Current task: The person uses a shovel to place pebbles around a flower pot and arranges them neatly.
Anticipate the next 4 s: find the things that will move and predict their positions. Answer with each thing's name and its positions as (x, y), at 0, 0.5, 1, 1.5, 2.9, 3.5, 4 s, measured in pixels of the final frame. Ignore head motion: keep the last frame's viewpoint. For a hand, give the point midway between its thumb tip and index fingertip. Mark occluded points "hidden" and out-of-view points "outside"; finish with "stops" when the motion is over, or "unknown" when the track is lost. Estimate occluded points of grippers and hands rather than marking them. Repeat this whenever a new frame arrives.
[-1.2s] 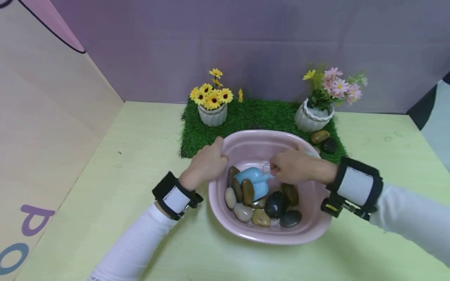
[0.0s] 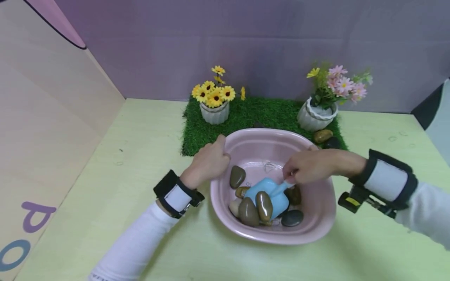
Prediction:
light blue plastic shovel: (271, 197) (258, 195) (262, 199) (262, 196) (268, 135) (269, 118) (270, 106)
large gray-brown pebble: (248, 212) (236, 206) (238, 209) (236, 205) (241, 137) (242, 116) (245, 103)
amber-brown oval pebble: (264, 205) (251, 204) (255, 208) (254, 205) (261, 141) (259, 120) (261, 108)
right hand: (289, 183) (273, 185) (280, 190) (281, 186) (294, 133) (294, 128) (294, 114)

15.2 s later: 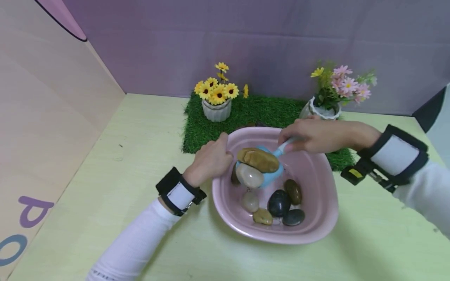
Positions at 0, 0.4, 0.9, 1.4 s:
light blue plastic shovel: (268, 162) (270, 143) (270, 123) (271, 105)
long tan pebble: (258, 160) (261, 138) (262, 118) (263, 101)
pale beige oval pebble: (250, 175) (250, 150) (250, 128) (250, 111)
right hand: (281, 151) (289, 134) (291, 115) (292, 95)

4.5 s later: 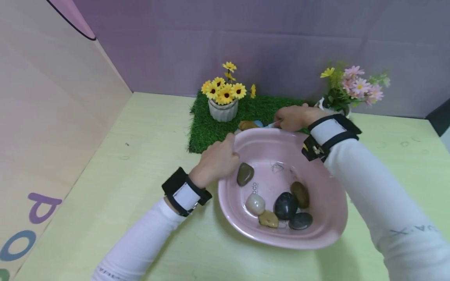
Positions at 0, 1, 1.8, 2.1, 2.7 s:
light blue plastic shovel: (260, 125) (252, 124) (256, 122) (259, 121) (286, 107)
long tan pebble: (247, 125) (235, 129) stops
pale beige oval pebble: (238, 131) (228, 137) stops
right hand: (274, 125) (267, 120) (279, 119) (277, 114) (311, 95)

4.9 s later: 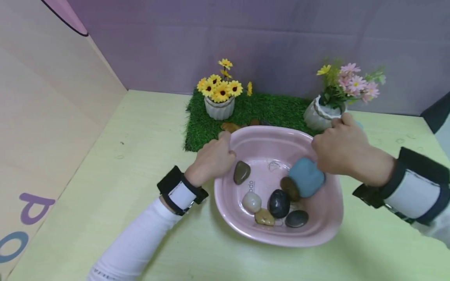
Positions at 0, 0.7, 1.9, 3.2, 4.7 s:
light blue plastic shovel: (308, 176) (289, 178) (286, 194) (282, 199) (270, 197)
pale gray rounded pebble: (252, 202) (252, 202) (248, 203) (243, 190) (242, 191)
large black pebble: (278, 204) (277, 213) (282, 222) (262, 214) (263, 214)
dark brown oval pebble: (290, 188) (275, 195) (268, 211) (239, 203) (239, 203)
right hand: (323, 154) (298, 158) (293, 172) (295, 182) (278, 179)

